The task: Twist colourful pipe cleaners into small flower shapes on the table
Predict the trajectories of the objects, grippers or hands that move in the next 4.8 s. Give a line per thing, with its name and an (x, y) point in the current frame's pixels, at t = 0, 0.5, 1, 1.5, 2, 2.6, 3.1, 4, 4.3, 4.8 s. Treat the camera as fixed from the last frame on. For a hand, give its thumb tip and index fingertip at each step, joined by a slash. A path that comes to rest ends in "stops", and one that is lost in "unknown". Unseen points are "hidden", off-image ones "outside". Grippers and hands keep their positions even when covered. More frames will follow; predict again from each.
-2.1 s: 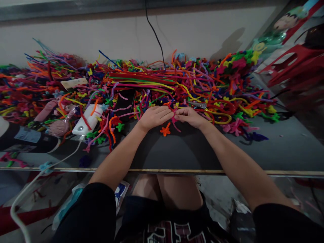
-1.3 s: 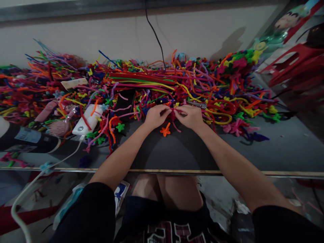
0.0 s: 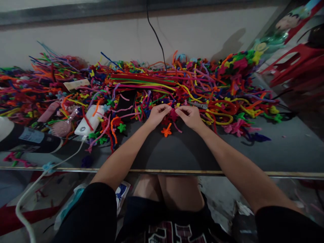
red-handled scissors: (208, 107) (208, 107) (208, 107) (208, 107) (208, 106) (193, 97) (182, 111) (181, 113) stops
bent yellow pipe cleaner: (224, 117) (224, 117) (224, 117) (224, 117) (210, 117) (197, 113) (182, 126) stops
left hand: (172, 107)/(171, 111) (169, 106)/(170, 107) (171, 107)/(170, 106) (167, 105)/(167, 104) (168, 106)/(167, 108) (170, 107)/(168, 111) (170, 105)/(168, 110) (168, 106)/(166, 110) (168, 107)/(167, 111) (171, 107)/(168, 113)
right hand: (175, 110)/(174, 113) (176, 110)/(174, 111) (189, 102)/(184, 99) (215, 114)/(218, 105) (216, 113)/(220, 106) (188, 105)/(195, 99) (180, 120)/(182, 112) (179, 121)/(181, 112) (180, 121)/(181, 111) (182, 121)/(185, 110)

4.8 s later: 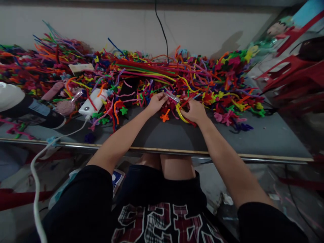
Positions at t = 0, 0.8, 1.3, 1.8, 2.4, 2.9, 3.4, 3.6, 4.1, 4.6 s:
pink pipe cleaner flower: (170, 99) (171, 101) (169, 97) (159, 92) (153, 89) (172, 98) (174, 101) (175, 102) (175, 102) (172, 96)
red-handled scissors: (180, 103) (182, 103) (191, 94) (200, 97) (195, 95) (195, 95) hidden hidden hidden hidden
bent yellow pipe cleaner: (180, 115) (182, 114) (189, 106) (194, 104) (198, 107) (204, 111) stops
left hand: (170, 95)/(168, 101) (170, 97)/(168, 102) (166, 94)/(166, 99) (161, 86)/(162, 93) (153, 83)/(156, 91) (171, 96)/(172, 101) (173, 100)/(174, 102) (173, 101)/(173, 104) (176, 103)/(176, 102) (171, 98)/(173, 97)
right hand: (180, 110)/(182, 100) (181, 110)/(185, 107) (191, 101)/(195, 96) (199, 98)/(202, 93) (186, 106)/(182, 109) (176, 103)/(175, 96) (178, 103)/(175, 100) (178, 100)/(173, 97) (174, 102)/(171, 100) (172, 100)/(170, 100)

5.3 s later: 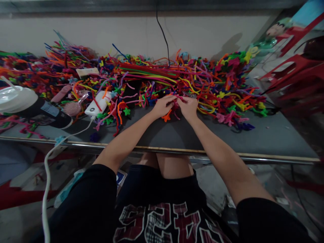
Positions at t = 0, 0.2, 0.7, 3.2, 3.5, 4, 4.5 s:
left hand: (172, 104)/(179, 98) (173, 104)/(178, 97) (169, 100)/(173, 98) (173, 100)/(172, 102) (173, 101)/(172, 103) (172, 102)/(172, 103) (174, 97)/(172, 100)

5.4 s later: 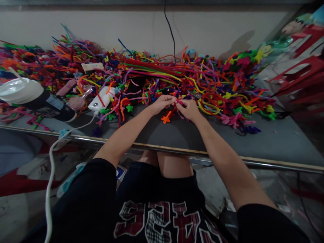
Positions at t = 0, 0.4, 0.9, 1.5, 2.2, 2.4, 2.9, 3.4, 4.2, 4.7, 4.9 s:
left hand: (179, 100)/(175, 104) (179, 100)/(176, 101) (176, 101)/(173, 103) (178, 101)/(177, 97) (177, 99)/(176, 99) (176, 97)/(176, 97) (178, 106)/(178, 105) (177, 110)/(180, 104) (178, 107)/(175, 100) (177, 103)/(177, 100) (177, 101)/(176, 99)
right hand: (176, 104)/(178, 110) (176, 101)/(178, 108) (176, 104)/(180, 109) (177, 102)/(178, 108) (177, 103)/(175, 105) (180, 100)/(177, 98) (183, 97)/(179, 97) (180, 99)/(176, 98) (179, 103)/(173, 103) (178, 103)/(174, 104) (177, 104)/(174, 100)

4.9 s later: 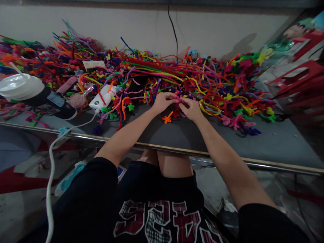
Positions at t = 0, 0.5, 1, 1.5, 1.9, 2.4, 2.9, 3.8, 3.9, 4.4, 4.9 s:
right hand: (179, 104)/(175, 99) (177, 103)/(175, 100) (177, 102)/(176, 105) (178, 102)/(177, 106) (180, 102)/(179, 103) (180, 101)/(179, 100) (181, 102)/(183, 104) (180, 102)/(179, 102) (180, 102)/(179, 103) (178, 106)/(178, 106) (178, 106)/(178, 106)

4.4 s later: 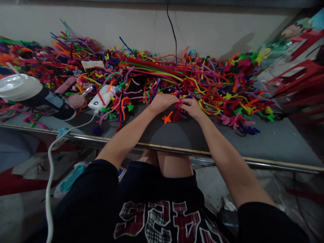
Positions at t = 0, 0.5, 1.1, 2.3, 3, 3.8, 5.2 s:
left hand: (175, 102)/(179, 103) (174, 102)/(177, 103) (176, 104)/(177, 102) (176, 97)/(176, 97) (177, 101)/(177, 102) stops

